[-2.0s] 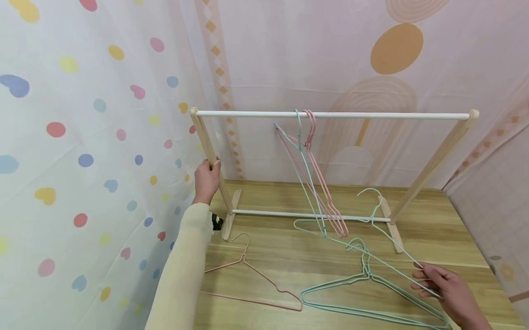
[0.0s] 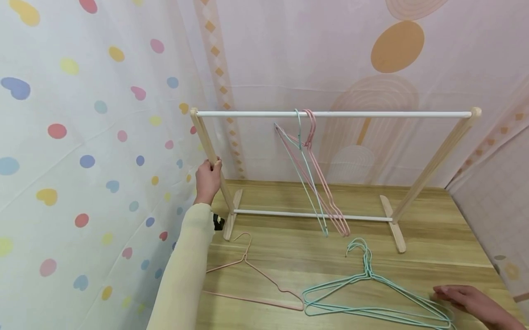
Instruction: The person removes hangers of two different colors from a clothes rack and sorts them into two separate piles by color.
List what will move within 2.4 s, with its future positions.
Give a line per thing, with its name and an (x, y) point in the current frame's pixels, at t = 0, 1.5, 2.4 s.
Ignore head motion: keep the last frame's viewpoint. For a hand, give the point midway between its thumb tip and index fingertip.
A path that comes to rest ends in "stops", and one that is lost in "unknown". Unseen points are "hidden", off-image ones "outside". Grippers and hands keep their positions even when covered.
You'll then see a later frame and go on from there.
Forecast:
right hand: (422, 287) (388, 259) (348, 220)

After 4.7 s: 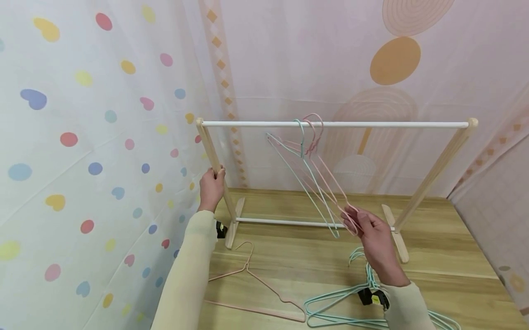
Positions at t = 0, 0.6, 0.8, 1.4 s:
pink wire hanger: (320, 178) (332, 175) (336, 177) (350, 190)
right hand: (340, 207) (354, 212) (360, 215) (376, 230)

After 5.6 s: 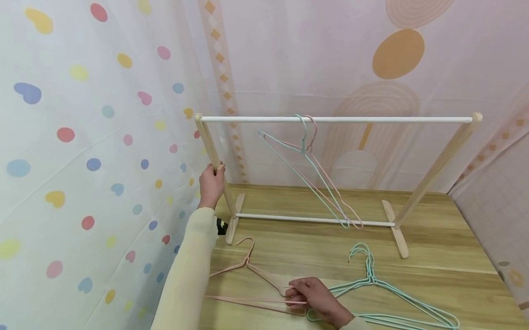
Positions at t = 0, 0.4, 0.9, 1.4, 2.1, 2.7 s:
right hand: (278, 283) (282, 278) (288, 272) (305, 255) (341, 225) (344, 207)

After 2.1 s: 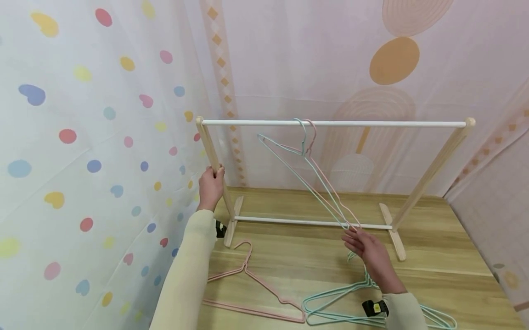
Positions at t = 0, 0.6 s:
right hand: (339, 227) (343, 209)

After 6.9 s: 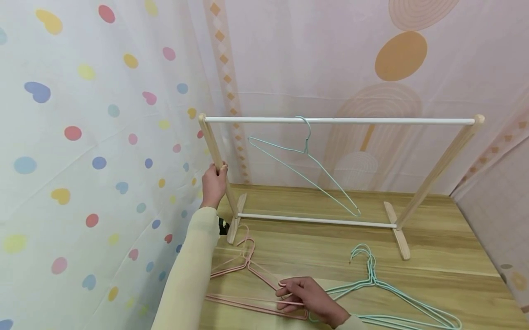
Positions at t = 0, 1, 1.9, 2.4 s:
right hand: (270, 283) (278, 272) (301, 252) (329, 231)

